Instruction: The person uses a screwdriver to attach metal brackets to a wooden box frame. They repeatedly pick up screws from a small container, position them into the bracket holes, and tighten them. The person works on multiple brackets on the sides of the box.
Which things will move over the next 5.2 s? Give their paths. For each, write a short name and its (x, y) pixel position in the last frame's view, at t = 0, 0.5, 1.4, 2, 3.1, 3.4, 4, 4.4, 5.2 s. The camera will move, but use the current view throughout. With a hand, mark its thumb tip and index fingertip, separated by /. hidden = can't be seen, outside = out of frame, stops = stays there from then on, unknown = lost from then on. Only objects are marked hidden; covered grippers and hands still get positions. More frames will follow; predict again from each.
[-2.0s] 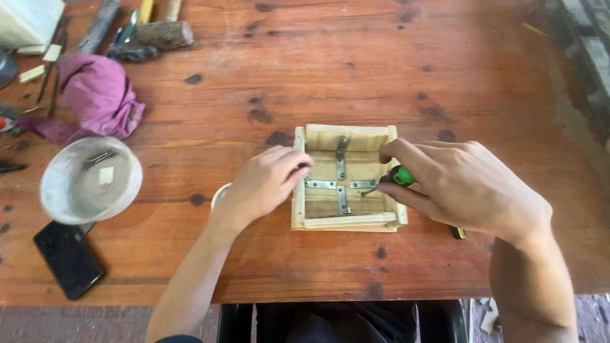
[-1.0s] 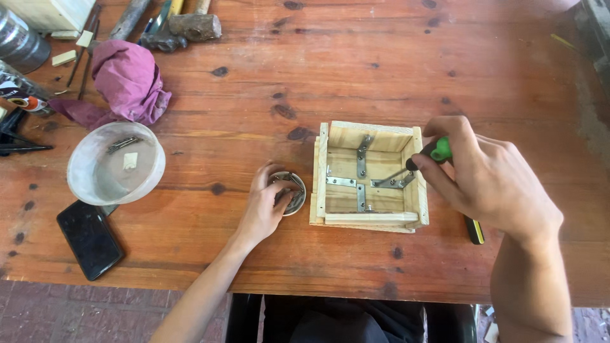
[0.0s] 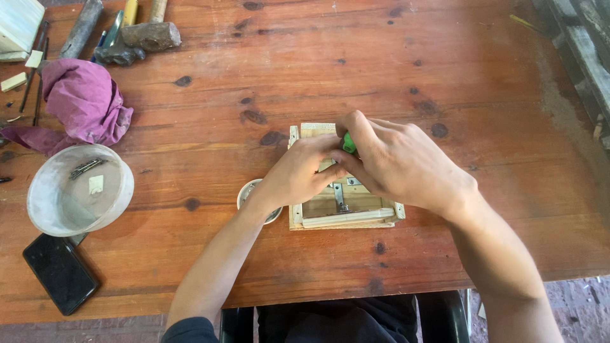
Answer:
left hand: (353, 167)/(341, 168) (351, 162)/(339, 162) (352, 163)/(347, 166) (351, 161)/(345, 167) (352, 159)/(340, 163) (350, 159)/(340, 163) (360, 165)/(338, 156) (350, 159)/(349, 158) (346, 157)/(344, 156)
right hand: (337, 155)/(349, 137) (337, 149)/(351, 132) (333, 142)/(361, 132) (337, 142)/(360, 135) (340, 125)/(358, 131) (343, 123)/(361, 134) (328, 149)/(375, 129) (348, 149)/(355, 148) (392, 145)/(358, 150)

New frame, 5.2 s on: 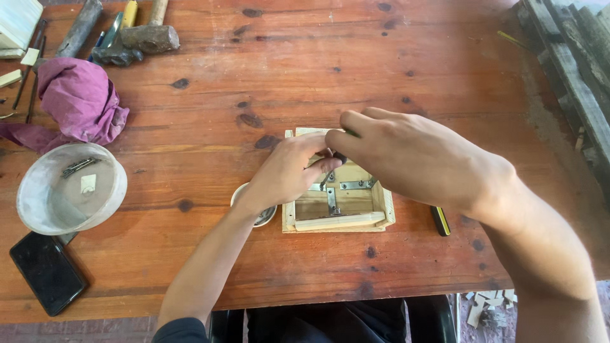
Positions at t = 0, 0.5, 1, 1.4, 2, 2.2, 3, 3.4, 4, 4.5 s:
green and black screwdriver: (338, 156) (336, 152) (335, 152) (336, 153) (338, 147) (333, 156) (342, 147) (336, 152) (340, 153) (383, 175)
left hand: (337, 161)/(335, 161) (343, 163)/(334, 156) (344, 159)/(345, 153) (353, 169)/(344, 150) (345, 162)/(343, 161) (357, 170)/(335, 146) (347, 166)/(333, 137) (340, 162)/(343, 164) (358, 174)/(345, 148) (307, 175)/(313, 185)
right hand: (380, 151)/(349, 154) (381, 142)/(343, 151) (388, 139)/(329, 149) (362, 145)/(339, 148) (343, 172)/(336, 137) (320, 150)/(354, 143) (332, 173)/(340, 135) (342, 162)/(324, 145) (336, 163)/(349, 137) (377, 174)/(398, 155)

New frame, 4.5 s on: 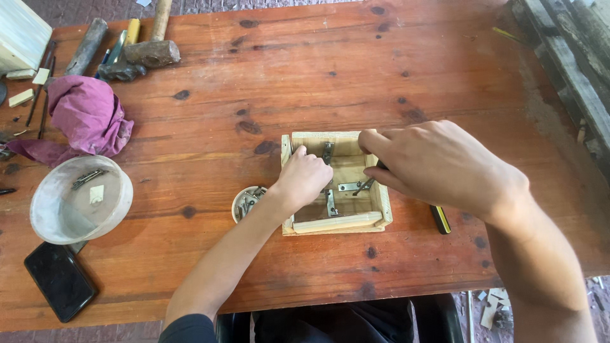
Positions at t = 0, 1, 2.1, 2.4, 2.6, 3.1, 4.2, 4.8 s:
green and black screwdriver: (375, 175) (359, 168) (352, 136) (351, 134) (350, 135) (343, 138) (352, 147) (340, 139)
left hand: (306, 179)/(313, 189) (264, 200)/(262, 200) (345, 163)/(338, 151) (344, 162)/(339, 149) (344, 162)/(336, 154) (334, 157)/(334, 159) (343, 162)/(342, 149) (354, 168)/(328, 148)
right hand: (369, 175)/(388, 156) (348, 163)/(366, 149) (335, 126)/(365, 123) (335, 123)/(365, 125) (335, 125)/(364, 126) (332, 121)/(361, 126) (329, 162)/(348, 131) (321, 149)/(353, 128)

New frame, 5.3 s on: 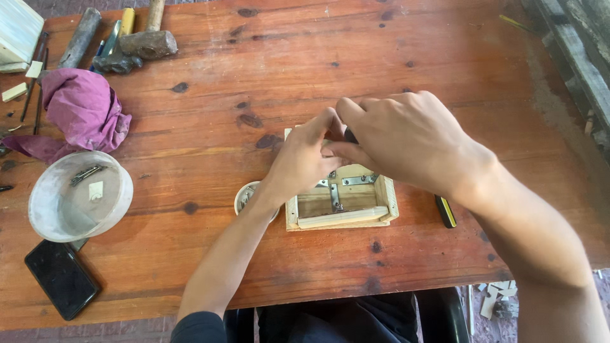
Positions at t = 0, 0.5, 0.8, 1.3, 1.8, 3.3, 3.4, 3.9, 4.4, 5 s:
green and black screwdriver: (349, 137) (349, 146) (383, 151) (381, 167) (386, 148) (311, 154) (310, 151) (295, 155) (307, 150) (301, 159)
left hand: (349, 158)/(334, 138) (361, 161)/(347, 151) (331, 173)/(337, 167) (333, 164)/(326, 161) (265, 195)/(260, 195) (308, 163)/(300, 167) (310, 163)/(305, 161) (315, 167)/(306, 144) (316, 172)/(296, 157) (316, 163)/(304, 150)
right hand: (330, 149)/(362, 125) (344, 148)/(369, 125) (387, 149)/(395, 132) (372, 170)/(372, 144) (374, 147)/(388, 121) (298, 164)/(281, 157) (296, 163)/(285, 145) (291, 158)/(302, 151) (287, 166)/(313, 133) (318, 155)/(276, 145)

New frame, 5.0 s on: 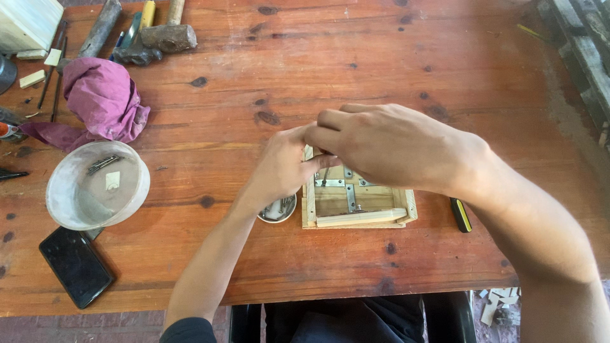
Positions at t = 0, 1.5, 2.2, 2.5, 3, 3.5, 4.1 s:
green and black screwdriver: (329, 156) (330, 152) (331, 151) (333, 154) (338, 158) (397, 168) (395, 168)
left hand: (342, 160)/(330, 147) (328, 156)/(328, 153) (340, 163)/(336, 154) (353, 184)/(338, 149) (342, 179)/(336, 145) (322, 172)/(326, 173) (297, 166)/(290, 161)
right hand: (349, 153)/(308, 140) (329, 168)/(317, 133) (363, 142)/(330, 144) (320, 158)/(335, 142) (367, 149)/(347, 147) (403, 173)/(401, 151) (395, 175)/(403, 150)

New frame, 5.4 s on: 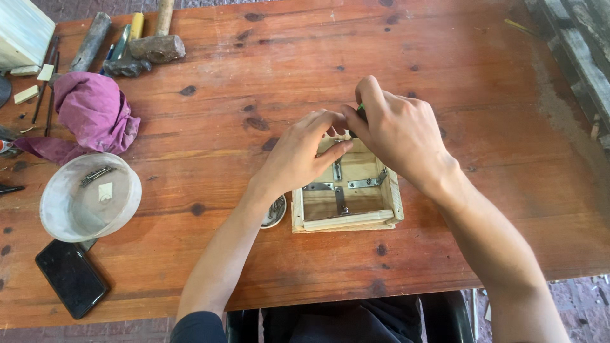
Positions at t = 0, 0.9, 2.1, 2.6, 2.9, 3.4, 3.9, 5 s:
green and black screwdriver: (357, 117) (344, 111) (351, 117) (350, 122) (349, 119) (346, 121) (342, 115) (349, 115)
left hand: (350, 144)/(343, 131) (346, 134)/(343, 128) (357, 128)/(355, 126) (370, 133)/(339, 121) (356, 134)/(363, 125) (373, 134)/(336, 121) (354, 125)/(339, 119) (361, 133)/(339, 117)
right hand: (348, 106)/(369, 105) (329, 103)/(349, 95) (355, 119)/(358, 115) (348, 118)/(368, 106) (366, 122)/(356, 115) (341, 115)/(364, 103) (358, 118)/(337, 110) (351, 121)/(358, 110)

